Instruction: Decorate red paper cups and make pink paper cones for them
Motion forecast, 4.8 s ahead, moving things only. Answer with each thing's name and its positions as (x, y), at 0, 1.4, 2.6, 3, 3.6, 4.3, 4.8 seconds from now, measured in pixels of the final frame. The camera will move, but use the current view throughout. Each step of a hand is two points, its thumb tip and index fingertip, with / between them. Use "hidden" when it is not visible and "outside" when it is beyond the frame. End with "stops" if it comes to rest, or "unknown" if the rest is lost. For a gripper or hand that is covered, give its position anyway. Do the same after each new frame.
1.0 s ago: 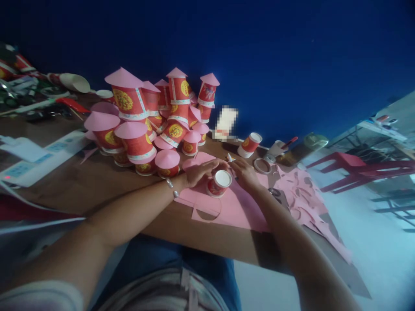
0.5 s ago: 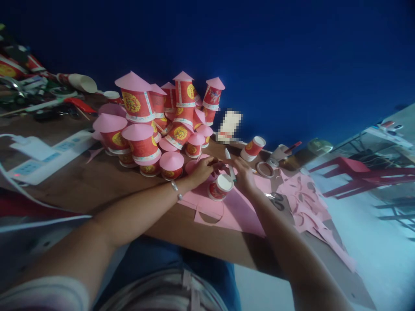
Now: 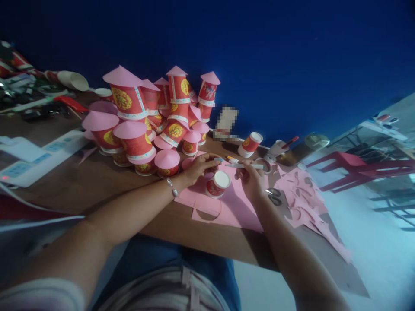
white marker with dark tip: (242, 166) (240, 168) (253, 174) (268, 172) (286, 170) stops
orange marker cap: (229, 159) (229, 159) (229, 159) (229, 159) (232, 155) (223, 162) (224, 166)
left hand: (221, 162)/(220, 160) (218, 166)/(223, 164) (216, 168)/(221, 160) (214, 165)/(219, 160) (216, 165)/(219, 161) (221, 164)/(217, 166) (224, 167)/(224, 168)
right hand: (244, 161)/(241, 164) (239, 165)/(238, 168) (246, 173)/(244, 171) unknown

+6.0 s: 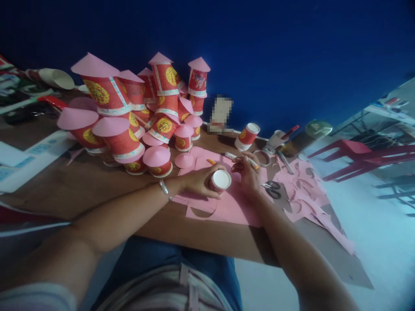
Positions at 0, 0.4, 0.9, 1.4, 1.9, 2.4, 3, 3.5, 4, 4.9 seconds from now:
red paper cup: (219, 181) (213, 166) (213, 168) (213, 167) (213, 167) (213, 166) (211, 164) stops
white marker with orange end: (250, 162) (237, 165) (237, 123) (222, 109) (232, 115) (264, 125) (232, 169) (232, 169) (232, 197) (231, 202)
left hand: (220, 198)/(227, 174) (220, 169)/(219, 160) (221, 173)/(220, 162) (221, 171)/(219, 161) (221, 171)/(219, 161) (219, 169)/(219, 160) (216, 167)/(217, 160) (211, 155)/(215, 156) (212, 156)/(212, 155) (214, 156)/(213, 153)
right hand: (245, 156)/(243, 153) (231, 168)/(228, 163) (234, 134)/(228, 128) (226, 123)/(220, 119) (230, 127)/(226, 122) (240, 158)/(250, 146) (225, 177)/(220, 170) (226, 181)/(222, 170) (217, 199)/(216, 197) (217, 194)/(215, 194)

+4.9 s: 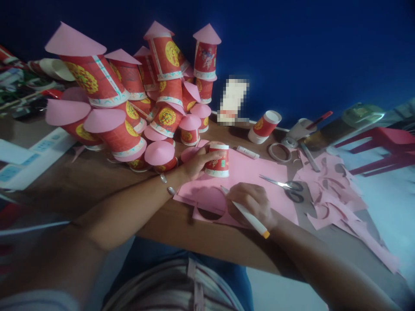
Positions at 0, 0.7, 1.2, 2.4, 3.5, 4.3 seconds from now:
white marker with orange end: (248, 216) (253, 198) (254, 201) (249, 200) (248, 198) (253, 205)
right hand: (228, 198)/(225, 199) (232, 184)/(234, 186) (232, 187)/(235, 187) (230, 186)/(231, 190) (229, 187)/(229, 189) (232, 190)/(232, 193)

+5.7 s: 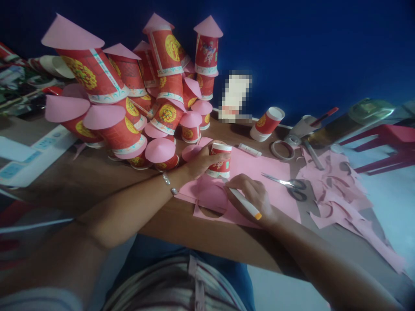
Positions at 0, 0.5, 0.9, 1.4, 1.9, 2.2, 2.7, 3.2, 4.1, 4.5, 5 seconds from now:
white marker with orange end: (244, 202) (247, 202) (247, 202) (245, 211) (248, 208) (246, 207) (244, 203) (245, 204) (250, 211) (245, 213) (246, 208)
right hand: (228, 188)/(226, 188) (229, 187)/(228, 188) (230, 187)/(229, 189) (227, 197)/(225, 198) (230, 192)/(228, 192) (229, 192)/(227, 191) (228, 190)/(227, 190) (228, 191)/(228, 191) (231, 193)/(230, 197) (228, 197)/(226, 201) (229, 193)/(227, 193)

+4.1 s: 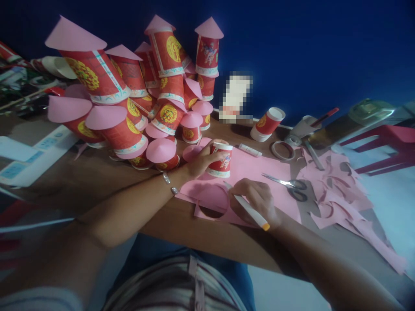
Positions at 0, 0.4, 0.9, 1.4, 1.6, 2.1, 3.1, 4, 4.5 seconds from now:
white marker with orange end: (250, 211) (246, 213) (247, 208) (245, 207) (244, 204) (245, 204) (247, 204) (247, 210) (248, 209)
left hand: (227, 155)/(226, 147) (230, 155)/(224, 147) (235, 157)/(227, 146) (235, 159)/(227, 146) (235, 159)/(227, 146) (235, 158)/(226, 146) (234, 158)/(226, 146) (228, 155)/(227, 145) (233, 156)/(228, 149)

